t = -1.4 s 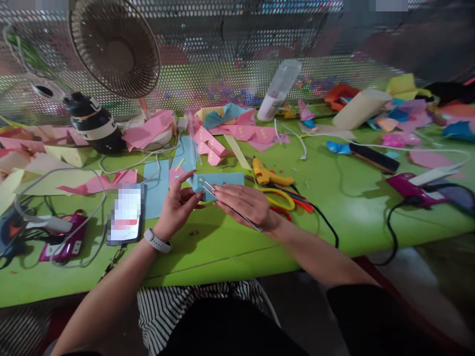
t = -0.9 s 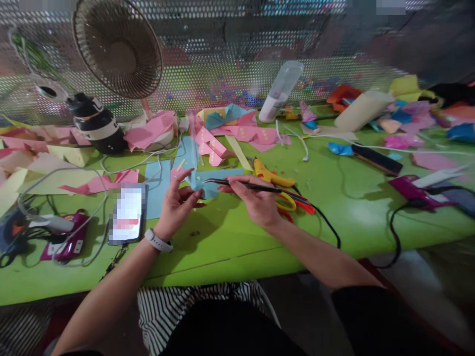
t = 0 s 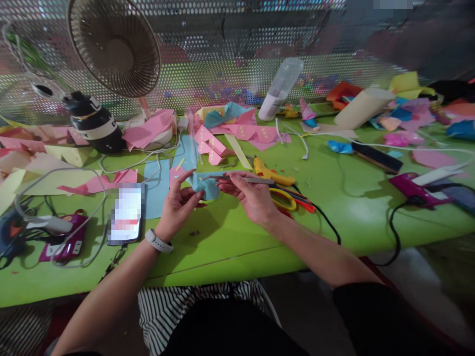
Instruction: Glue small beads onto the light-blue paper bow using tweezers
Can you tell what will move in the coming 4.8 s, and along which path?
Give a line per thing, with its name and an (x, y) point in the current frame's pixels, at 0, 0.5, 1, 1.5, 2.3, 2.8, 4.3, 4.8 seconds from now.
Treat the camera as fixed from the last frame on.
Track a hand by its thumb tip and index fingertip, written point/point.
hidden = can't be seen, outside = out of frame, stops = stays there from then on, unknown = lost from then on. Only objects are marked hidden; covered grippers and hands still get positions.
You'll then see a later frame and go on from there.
light-blue paper bow: (217, 183) (218, 183) (219, 185) (220, 185) (220, 185) (220, 186) (220, 207) (219, 206)
metal tweezers: (239, 179) (240, 179) (242, 179) (244, 180) (243, 181) (242, 181) (234, 194) (231, 192)
left hand: (202, 194)/(193, 172) (205, 195)/(196, 172) (205, 196)/(196, 173) (204, 195)/(195, 172) (204, 196)/(196, 172) (204, 197)/(197, 172) (206, 211)/(205, 202) (204, 208)/(200, 208)
right hand: (231, 177)/(227, 176) (230, 176)/(228, 175) (232, 177)/(229, 176) (232, 181)/(228, 176) (232, 181)/(228, 177) (232, 180)/(227, 178) (220, 201)/(214, 200) (216, 198)/(211, 200)

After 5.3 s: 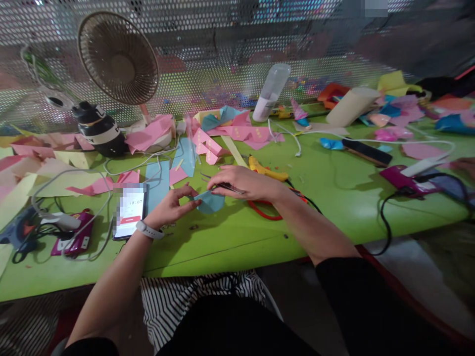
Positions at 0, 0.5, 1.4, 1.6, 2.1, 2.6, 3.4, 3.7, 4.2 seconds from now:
light-blue paper bow: (216, 200) (216, 202) (215, 202) (212, 191) (196, 170) (197, 169) (202, 181) (203, 182) (200, 173)
metal tweezers: (226, 187) (225, 189) (221, 188) (228, 172) (245, 196) (234, 215) stops
yellow hot glue gun: (263, 169) (263, 169) (263, 169) (263, 169) (263, 169) (263, 169) (264, 169) (281, 152) (295, 137)
left hand: (202, 202)/(198, 205) (204, 201)/(197, 205) (196, 199)/(194, 204) (189, 193)/(186, 197) (174, 177)/(172, 184) (172, 174)/(172, 179) (179, 182)/(177, 187) (180, 182)/(178, 187) (178, 178)/(177, 183)
right hand: (213, 192)/(208, 194) (211, 194)/(208, 196) (205, 196)/(201, 195) (211, 174)/(203, 166) (235, 196)/(224, 192) (248, 197)/(229, 193) (270, 178)/(265, 167) (280, 163)/(280, 155) (285, 154)/(286, 147)

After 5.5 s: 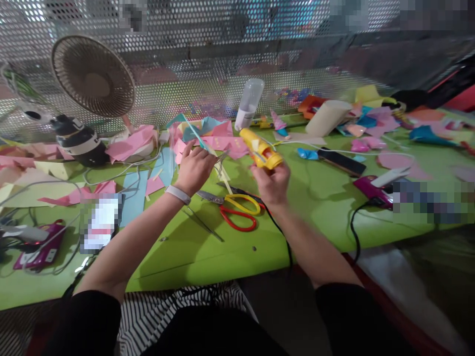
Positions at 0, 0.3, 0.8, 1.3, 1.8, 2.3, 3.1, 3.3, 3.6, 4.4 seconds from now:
light-blue paper bow: (190, 129) (195, 108) (185, 161) (167, 202) (170, 207) stops
yellow hot glue gun: (260, 149) (307, 138) (252, 163) (183, 206) (187, 212) (187, 213) (190, 213) stops
left hand: (218, 157)/(214, 163) (232, 152)/(223, 145) (178, 183)/(180, 165) (148, 209)/(154, 192) (154, 213)/(161, 197) stops
right hand: (251, 167)/(255, 162) (280, 156)/(285, 149) (241, 179)/(242, 173) (185, 218)/(190, 211) (187, 225)/(196, 219) (187, 227)/(199, 221) stops

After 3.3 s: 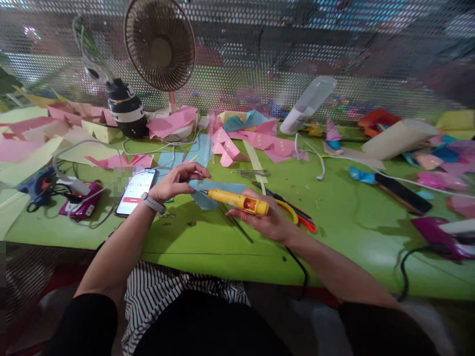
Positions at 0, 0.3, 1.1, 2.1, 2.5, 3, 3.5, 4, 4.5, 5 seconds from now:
light-blue paper bow: (213, 191) (213, 191) (214, 190) (207, 170) (208, 170) (205, 171) (206, 171) (207, 174) stops
metal tweezers: (237, 223) (237, 223) (237, 223) (237, 223) (235, 220) (250, 196) (241, 206) (226, 217) (224, 198) (223, 199)
yellow hot glue gun: (240, 202) (239, 203) (241, 203) (281, 181) (283, 186) stops
left hand: (199, 194)/(206, 179) (199, 193)/(207, 179) (199, 194)/(207, 179) (180, 171)/(188, 158) (181, 173)/(188, 159) (181, 173)/(188, 161) (182, 174)/(189, 162) (185, 175)/(192, 164) stops
right hand: (229, 214)/(239, 211) (229, 214)/(240, 212) (229, 214)/(242, 211) (282, 188)/(286, 180) (235, 227)/(226, 208) (245, 202)/(242, 192) (225, 214)/(226, 215) (210, 218)/(204, 211) (210, 201)/(207, 199) (209, 201)/(208, 200)

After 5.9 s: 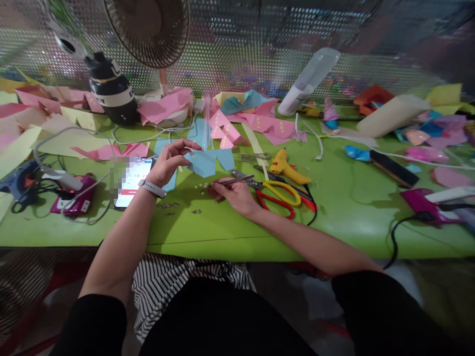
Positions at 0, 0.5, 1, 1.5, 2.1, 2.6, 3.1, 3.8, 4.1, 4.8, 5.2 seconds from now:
light-blue paper bow: (212, 160) (211, 160) (211, 160) (211, 160) (211, 161) (211, 160) (224, 167) (227, 171) (227, 171) (228, 170) (231, 168)
metal tweezers: (231, 181) (233, 183) (231, 184) (231, 195) (231, 186) (236, 185) (260, 162) (258, 163) (258, 163) (266, 163) (274, 162)
small pale bead: hidden hidden hidden hidden hidden (208, 196) (219, 177) (219, 178) (218, 177) hidden hidden
left hand: (189, 164)/(196, 151) (188, 163)/(195, 151) (188, 163)/(197, 150) (189, 163)/(196, 151) (189, 164)/(198, 151) (190, 163)/(196, 152) (213, 178)/(216, 170) (218, 179)/(221, 167) (217, 178)/(221, 165) (217, 179)/(221, 166) (220, 180)/(225, 167)
right hand: (212, 186)/(210, 189) (214, 190)/(212, 190) (213, 191)/(211, 190) (213, 199)/(209, 196) (213, 192)/(208, 193) (216, 191)/(212, 190) (243, 161)/(235, 168) (240, 162)/(232, 169) (241, 161)/(233, 169) (241, 165)/(234, 170) (243, 165)/(238, 169)

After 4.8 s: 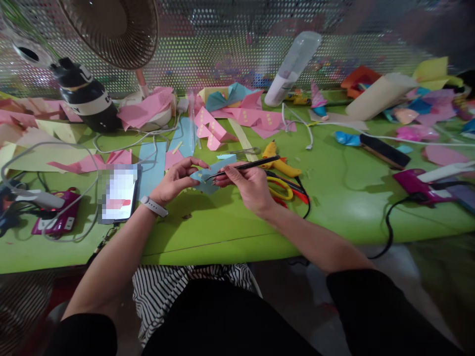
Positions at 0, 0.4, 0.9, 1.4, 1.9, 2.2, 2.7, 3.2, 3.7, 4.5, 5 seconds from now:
light-blue paper bow: (212, 173) (214, 171) (216, 170) (216, 171) (217, 173) (216, 173) (216, 175) (216, 176) (216, 175) (202, 155) (225, 160)
metal tweezers: (243, 167) (249, 166) (251, 167) (255, 168) (251, 170) (251, 170) (252, 170) (249, 171) (250, 169) (251, 176) (248, 184)
left hand: (202, 184)/(206, 169) (205, 185)/(209, 170) (205, 186)/(211, 170) (204, 184)/(208, 168) (204, 185)/(210, 169) (204, 185)/(209, 169) (203, 187)/(208, 170) (203, 187)/(208, 170) (202, 187)/(208, 170) (180, 171)/(185, 144) (199, 184)/(204, 155)
right hand: (223, 168)/(219, 172) (225, 168)/(222, 172) (224, 169)/(223, 172) (230, 169)/(227, 170) (226, 173)/(223, 174) (228, 171)/(223, 173) (228, 171)/(225, 172) (225, 173)/(222, 176) (227, 171)/(223, 174) (230, 174)/(225, 170) (217, 175)/(219, 181)

